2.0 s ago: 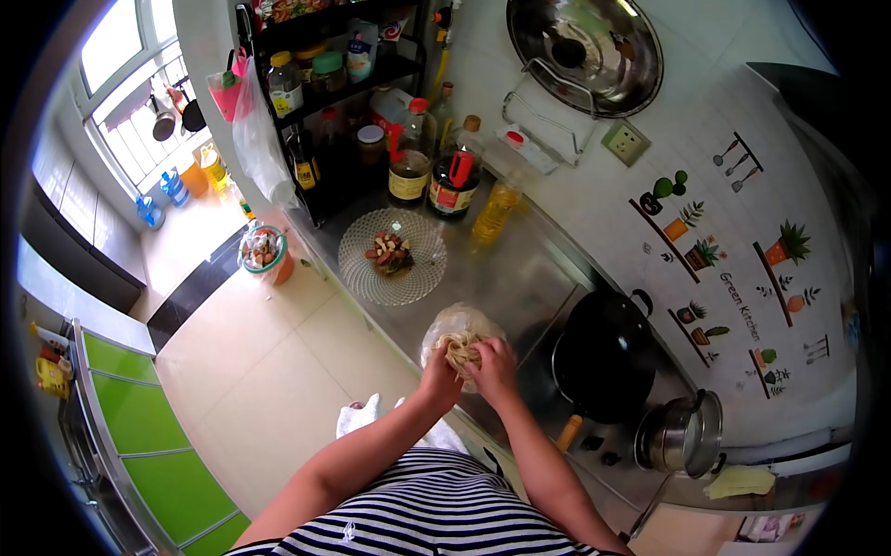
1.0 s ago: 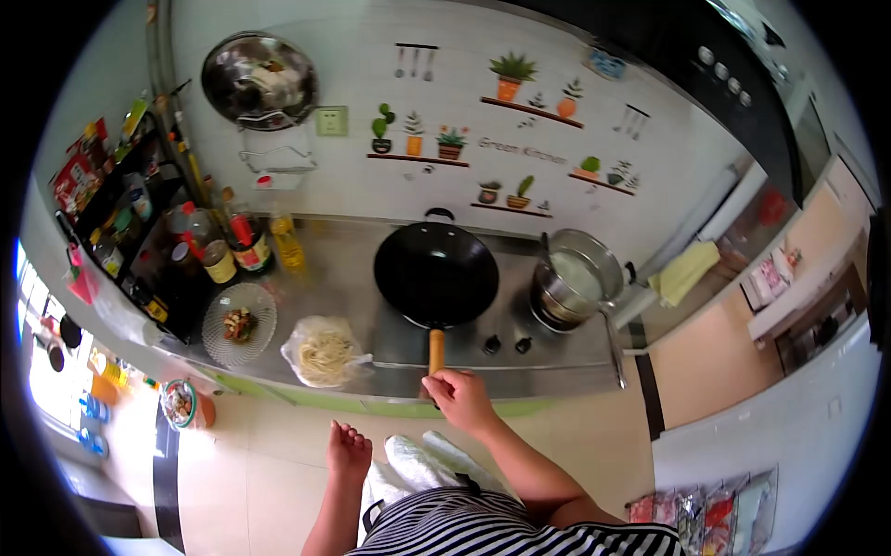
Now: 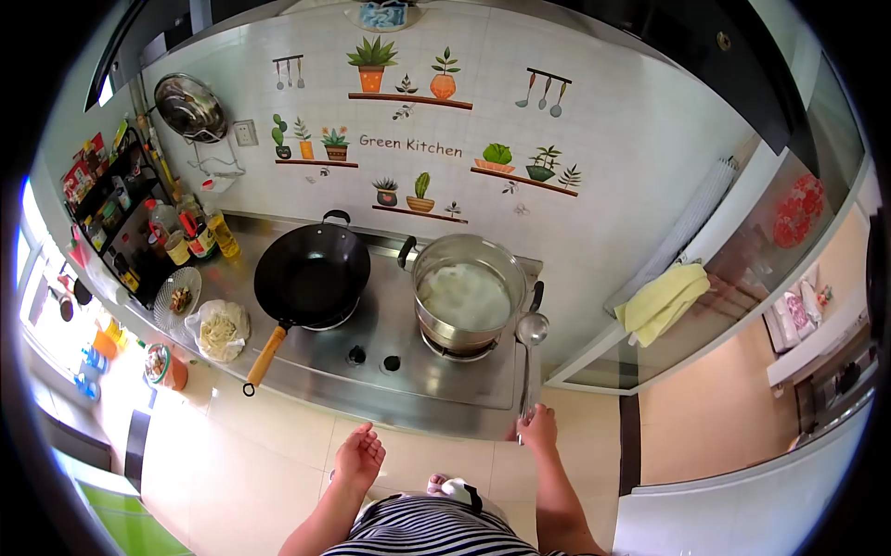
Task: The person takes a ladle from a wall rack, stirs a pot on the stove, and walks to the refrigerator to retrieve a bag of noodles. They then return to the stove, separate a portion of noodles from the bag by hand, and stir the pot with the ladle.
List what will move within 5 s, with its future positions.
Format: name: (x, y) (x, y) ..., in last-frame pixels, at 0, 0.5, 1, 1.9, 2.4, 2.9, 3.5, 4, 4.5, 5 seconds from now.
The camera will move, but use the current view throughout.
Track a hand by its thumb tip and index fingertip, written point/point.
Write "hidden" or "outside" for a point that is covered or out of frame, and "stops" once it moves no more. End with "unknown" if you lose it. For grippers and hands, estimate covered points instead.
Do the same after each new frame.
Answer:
steel ladle: (528, 366) (547, 358) (551, 287) (482, 318) (466, 292) (509, 286) (506, 321) (465, 302) (495, 275) (499, 276)
left hand: (361, 431)/(367, 426) (366, 432)/(371, 425) (357, 428)/(362, 423) (325, 444)/(329, 436) unknown
right hand: (522, 420)/(536, 407) (547, 402)/(549, 408) (609, 344)/(612, 331) (534, 329)/(521, 318) (509, 319)/(497, 303) (570, 308)/(552, 293) (558, 324)/(543, 315) (509, 325)/(500, 310) (539, 309)/(539, 296) (553, 332)/(543, 316)

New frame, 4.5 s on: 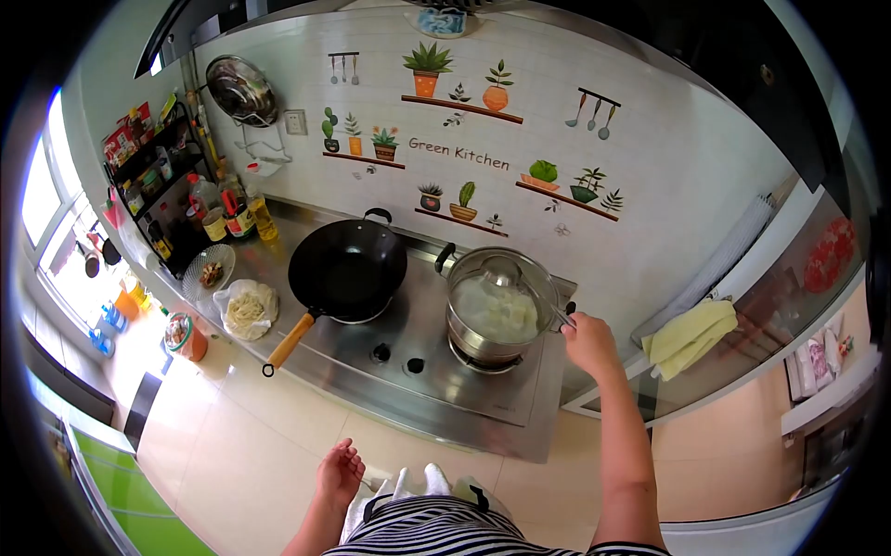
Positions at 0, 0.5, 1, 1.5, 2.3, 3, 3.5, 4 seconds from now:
steel ladle: (529, 291) (533, 292) (539, 315) (525, 320) (517, 314) (547, 319) (552, 323) (554, 325)
right hand: (568, 329)/(570, 316) (579, 353)/(571, 336) (574, 352)/(566, 351) (535, 343)/(534, 350) (531, 349)/(532, 353) (550, 393)/(547, 383) stops

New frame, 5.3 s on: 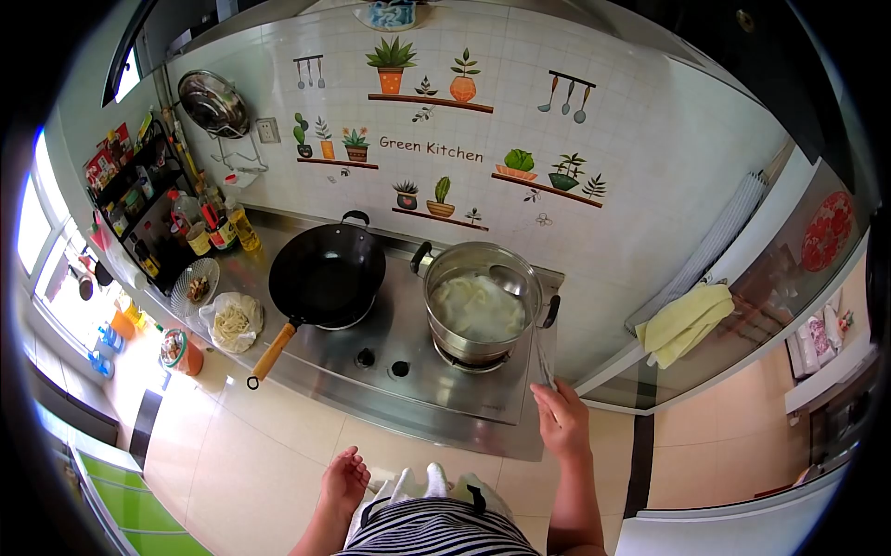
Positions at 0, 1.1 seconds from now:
steel ladle: (535, 324) (599, 331)
right hand: (538, 397)/(537, 387) (623, 388)/(616, 383)

